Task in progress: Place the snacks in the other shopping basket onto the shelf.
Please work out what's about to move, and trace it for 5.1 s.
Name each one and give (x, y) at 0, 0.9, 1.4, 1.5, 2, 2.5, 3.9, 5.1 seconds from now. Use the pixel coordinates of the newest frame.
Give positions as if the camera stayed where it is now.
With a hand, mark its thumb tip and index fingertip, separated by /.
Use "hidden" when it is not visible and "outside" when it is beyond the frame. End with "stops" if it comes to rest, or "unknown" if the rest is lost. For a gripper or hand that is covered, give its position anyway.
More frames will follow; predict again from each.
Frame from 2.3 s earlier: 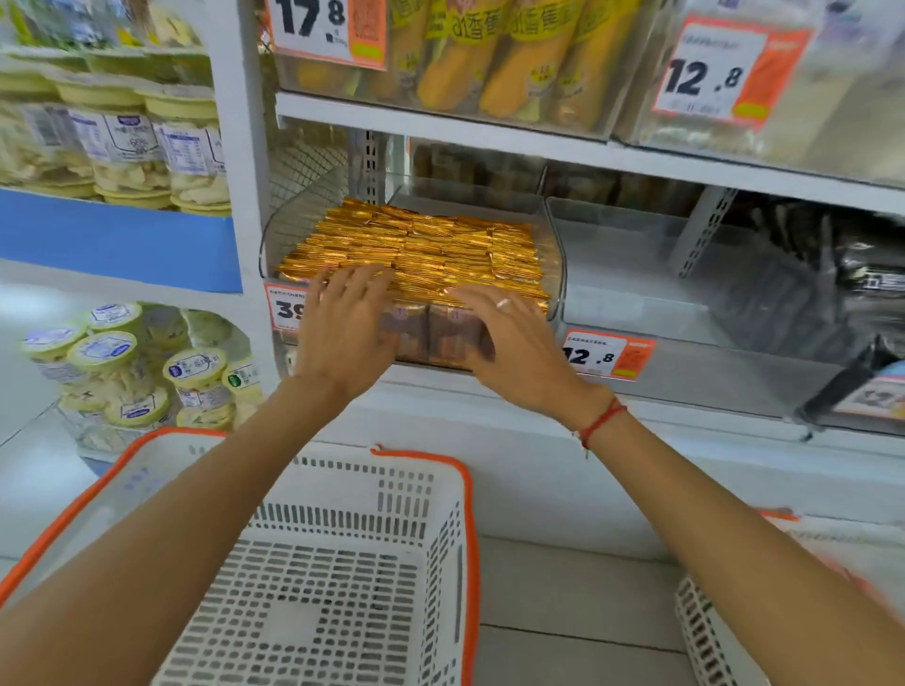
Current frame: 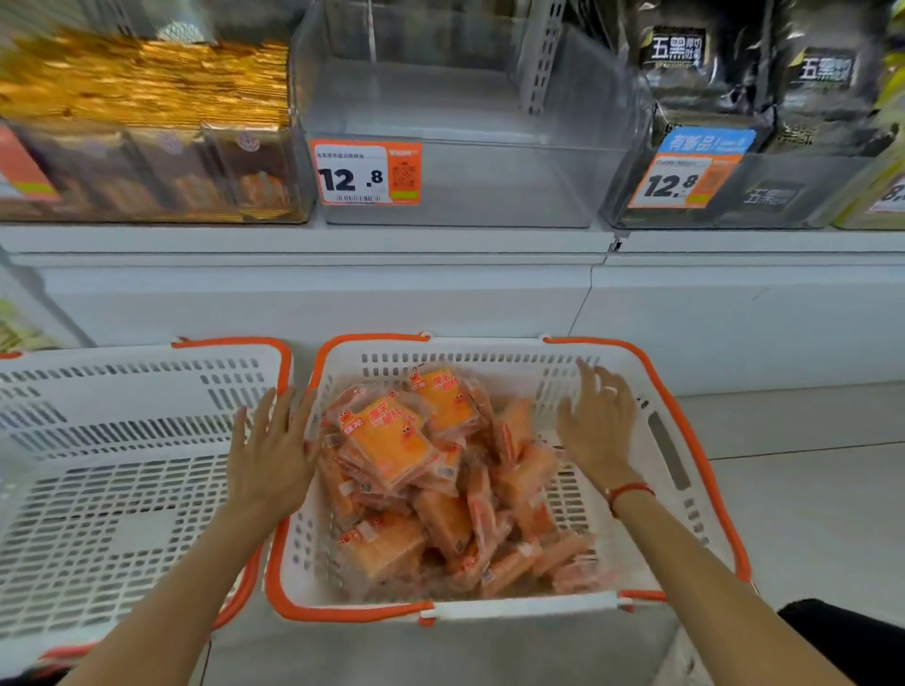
white basket with orange handles, holding snacks: (502, 478) (394, 482) (407, 478) (408, 477) (410, 481) (394, 423) stops
empty white basket with orange handles: (127, 495) outside outside stops
bunch of orange snack packets: (413, 421) (413, 421) (413, 421) (413, 421) (413, 421) (339, 424) (343, 333) (368, 95)
left hand: (312, 434)/(301, 401) (202, 447)/(167, 408) (207, 452)/(178, 441) (206, 451)/(183, 450) (219, 442)/(205, 444) (328, 419)/(312, 380) (298, 277)/(337, 307) (305, 41)/outside
right hand: (560, 398)/(575, 359) (544, 417)/(573, 376) (575, 426)/(578, 373) (575, 423)/(579, 373) (570, 417)/(587, 371) (352, 412)/(383, 377) (343, 304)/(344, 296) (361, 96)/(374, 87)

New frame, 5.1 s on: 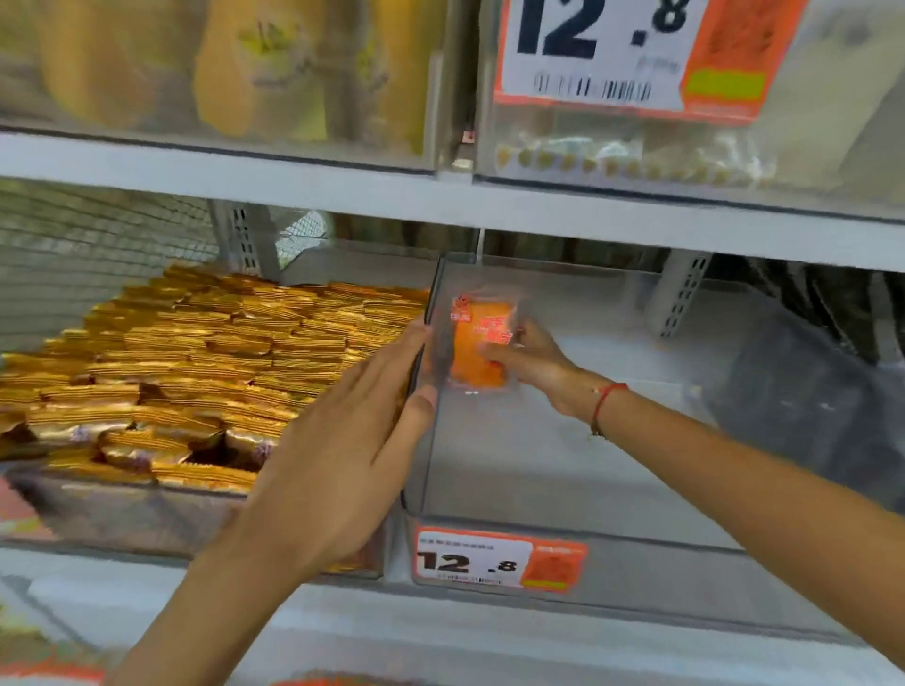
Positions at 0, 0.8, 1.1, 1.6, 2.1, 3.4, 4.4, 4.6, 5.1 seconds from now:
left hand: (434, 387)/(438, 306) (434, 381)/(435, 308) (433, 378)/(430, 325) outside outside outside outside outside outside
right hand: (475, 346)/(489, 327) (479, 351)/(485, 348) (536, 419)/(530, 390) outside outside outside outside outside outside

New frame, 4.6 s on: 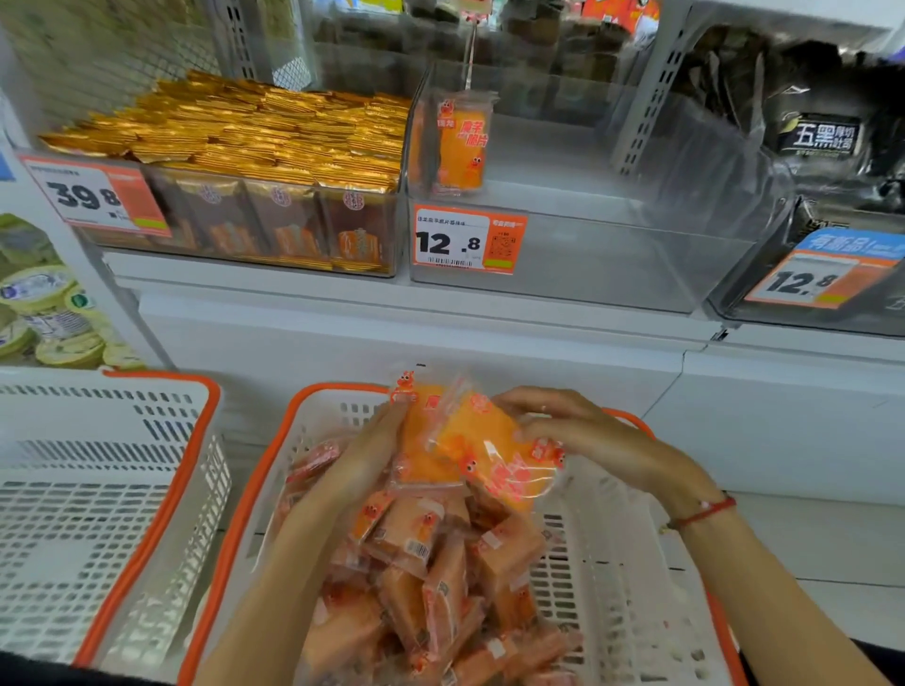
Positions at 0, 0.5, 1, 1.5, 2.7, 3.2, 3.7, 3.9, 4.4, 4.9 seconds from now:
bunch of orange snack packets: (474, 443) (486, 452) (542, 156) (468, 157) (463, 164) (463, 170) (462, 169) (462, 166) (464, 156) (464, 156)
bunch of orange snack packets: hidden hidden hidden hidden hidden hidden hidden hidden (351, 477) (367, 493)
left hand: (416, 396)/(448, 431) (466, 397)/(469, 403) (443, 121)/(417, 69) (426, 139)/(416, 100) (427, 139)/(410, 84) (426, 139)/(408, 92) (427, 141)/(410, 94) (428, 142)/(410, 88) (390, 229)/(401, 211) (363, 521)/(366, 456)
right hand: (503, 435)/(479, 406) (480, 390)/(514, 330) (537, 154)/(513, 164) (465, 166)/(481, 143) (471, 160)/(475, 159) (468, 140)/(477, 154) (457, 154)/(467, 150) (468, 157)/(480, 157) (472, 342)/(452, 332) (372, 551)/(432, 469)

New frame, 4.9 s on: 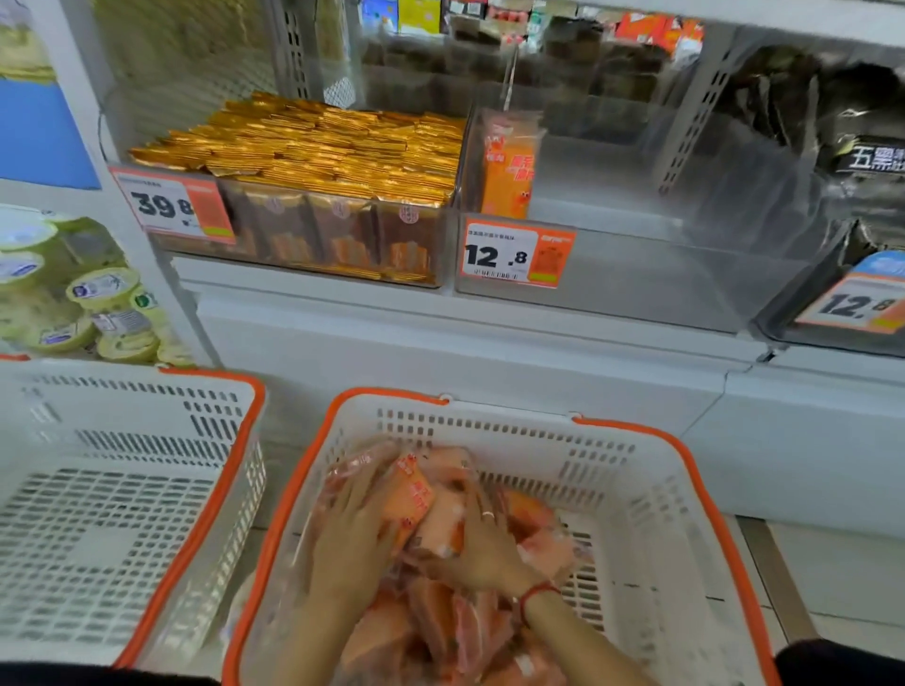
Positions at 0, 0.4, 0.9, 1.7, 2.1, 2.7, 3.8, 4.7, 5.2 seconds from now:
bunch of orange snack packets: (404, 498) (466, 504) (525, 461) (461, 447) (444, 459) (502, 433) (533, 168) (507, 193) (507, 184)
left hand: (398, 526)/(403, 461) (425, 521)/(411, 506) (506, 486)/(509, 483) (470, 430)/(444, 423) (444, 454)/(435, 439) (470, 422)/(438, 403) (532, 177)/(513, 80) (518, 230)/(468, 117) (355, 335)/(353, 301)
right hand: (407, 556)/(463, 479) (506, 498)/(513, 465) (585, 417)/(560, 409) (502, 434)/(500, 464) (545, 607)/(524, 569) (539, 439)/(531, 414) (526, 200)/(532, 146) (523, 190)/(519, 143) (538, 271)/(525, 234)

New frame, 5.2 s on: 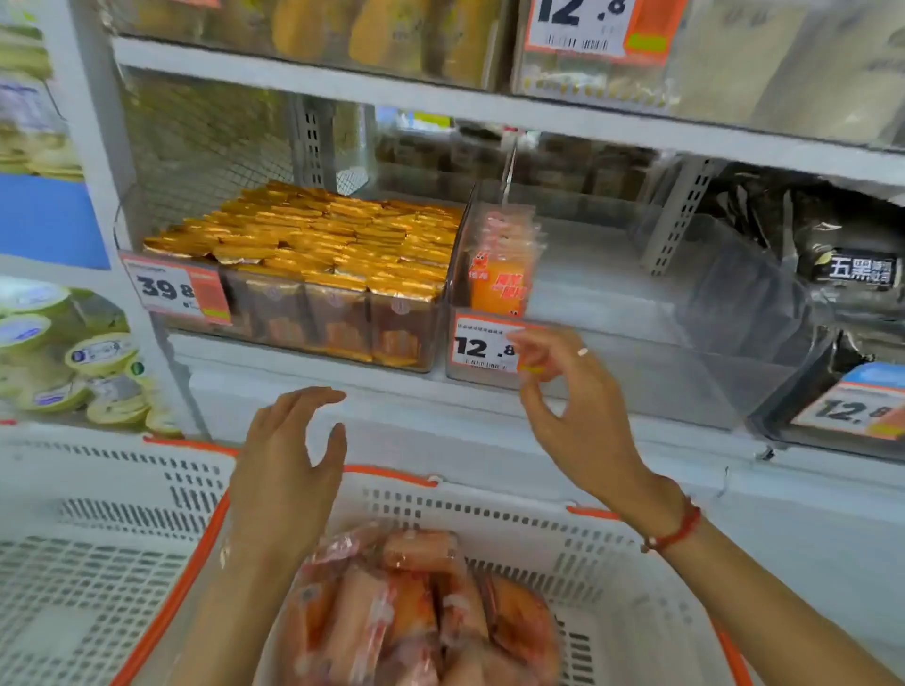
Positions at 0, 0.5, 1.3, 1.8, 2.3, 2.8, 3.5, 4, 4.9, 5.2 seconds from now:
bunch of orange snack packets: hidden hidden (456, 536) (309, 532) (385, 585) (423, 558) (392, 573) (370, 558) (460, 505) (498, 400)
left hand: (338, 426)/(339, 392) (320, 614)/(325, 561) (415, 545)/(392, 526) (310, 528)/(330, 528) (385, 554)/(389, 553) (375, 515)/(417, 516) (402, 558)/(408, 551) (364, 547)/(378, 538) (420, 498)/(469, 500) (539, 504)/(504, 375)
right hand: (524, 372)/(511, 336) (457, 631)/(440, 588) (475, 554)/(462, 539) outside/(379, 595) (497, 525)/(502, 493) (444, 583)/(470, 532) (471, 537)/(477, 523) outside (475, 539)/(508, 528) (480, 460)/(528, 366)

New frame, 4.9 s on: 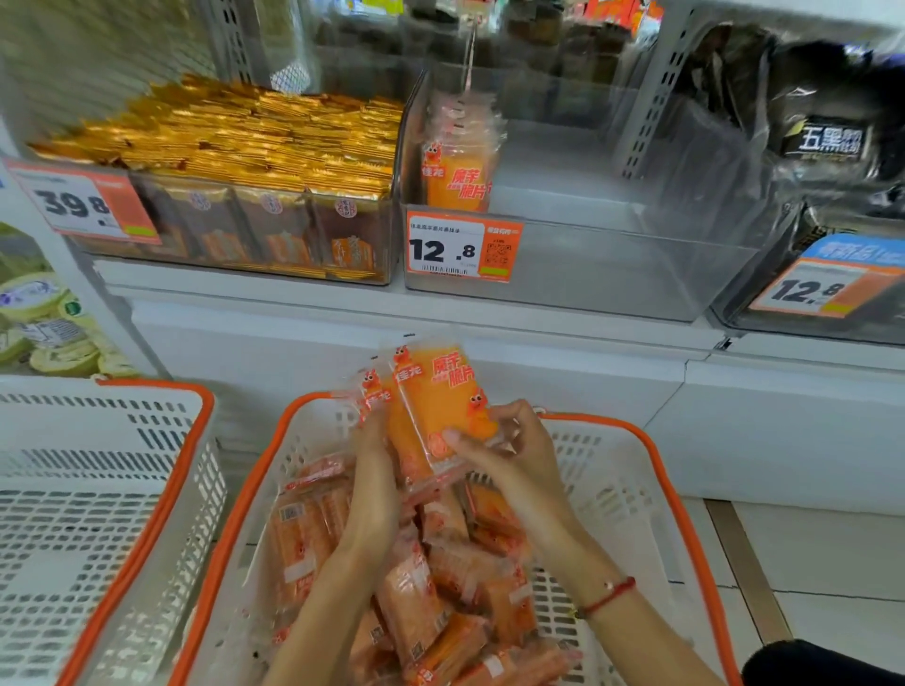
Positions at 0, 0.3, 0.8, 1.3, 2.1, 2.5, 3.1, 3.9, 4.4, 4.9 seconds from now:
bunch of orange snack packets: (428, 407) (453, 287) (470, 144) (458, 180) (452, 189) stops
bunch of orange snack packets: hidden hidden hidden hidden (378, 486) (377, 493) (354, 487) (409, 492) (312, 461) (319, 462)
left hand: (386, 402)/(438, 403) (481, 356)/(462, 267) (480, 165)/(435, 70) (442, 146)/(438, 141) (304, 369)/(305, 336) (292, 507)/(263, 457) (351, 452)/(365, 449) (367, 468)/(370, 467) (299, 439)/(316, 439) (305, 435)/(321, 438)
right hand: (443, 434)/(477, 424) (438, 351)/(484, 250) (463, 180)/(508, 51) (484, 134)/(473, 113) (454, 374)/(437, 367) (389, 527)/(382, 482) (395, 527)/(384, 455) (447, 460)/(432, 464) (410, 437)/(413, 432) (447, 496)/(451, 478)

